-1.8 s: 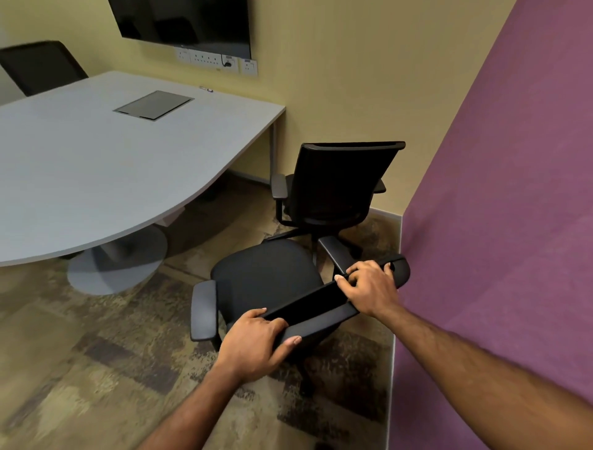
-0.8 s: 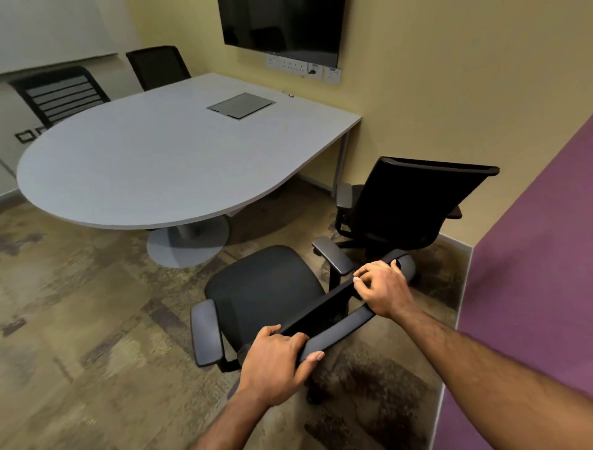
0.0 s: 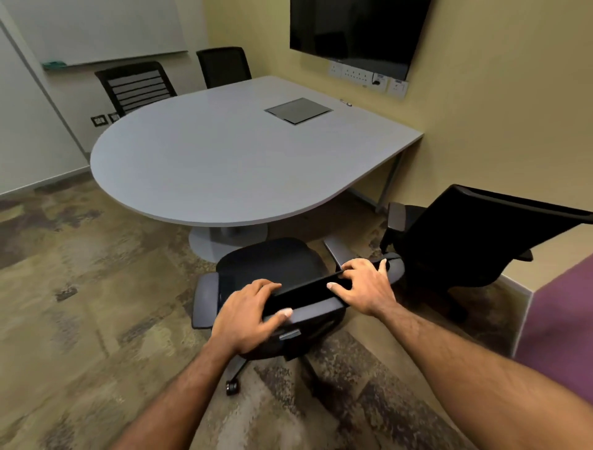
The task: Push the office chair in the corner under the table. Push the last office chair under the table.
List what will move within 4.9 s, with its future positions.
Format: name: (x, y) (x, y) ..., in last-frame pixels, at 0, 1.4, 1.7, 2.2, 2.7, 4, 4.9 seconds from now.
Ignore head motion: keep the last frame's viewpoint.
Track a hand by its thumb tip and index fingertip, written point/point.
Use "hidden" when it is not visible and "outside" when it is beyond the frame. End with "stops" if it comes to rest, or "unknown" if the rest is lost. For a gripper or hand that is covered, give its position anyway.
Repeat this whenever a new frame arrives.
black office chair: (292, 299) (268, 233) (256, 230) (255, 223) (255, 224) (351, 190) (351, 190)
black office chair: (477, 241) (477, 241) (477, 241) (477, 241) (477, 241) (477, 241) (461, 246)
left hand: (290, 308)/(280, 285) (241, 208)/(236, 208) (226, 199)/(226, 201) (229, 192)/(230, 194) (240, 195)/(230, 201) (367, 247)/(369, 231) (478, 186)/(472, 177)
right hand: (328, 282)/(339, 278) (283, 201)/(294, 211) (271, 196)/(284, 205) (275, 188)/(285, 195) (268, 192)/(287, 200) (442, 274)/(447, 250) (548, 210)/(567, 208)

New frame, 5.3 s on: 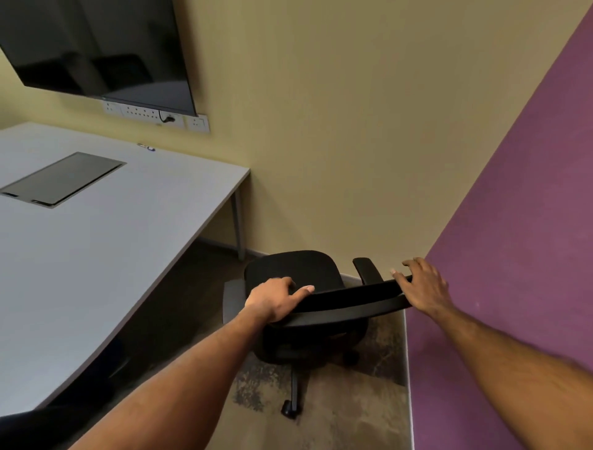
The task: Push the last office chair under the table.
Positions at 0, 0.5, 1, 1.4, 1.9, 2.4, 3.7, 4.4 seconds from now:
black office chair: (315, 311) (317, 313) (310, 320) (296, 325) (264, 327) (249, 310) (232, 258) (225, 232)
left hand: (312, 286)/(292, 292) (318, 299)/(293, 303) (284, 300)/(270, 311) (269, 310)/(255, 321) (248, 320)/(234, 319) (231, 293)/(216, 303) (223, 228)/(213, 248) (209, 206)/(201, 222)
right hand: (393, 271)/(403, 265) (391, 271)/(392, 277) (370, 282)/(377, 289) (355, 285)/(362, 290) (315, 284)/(327, 278) (287, 255)/(307, 245) (249, 194)/(260, 188) (230, 180)/(235, 184)

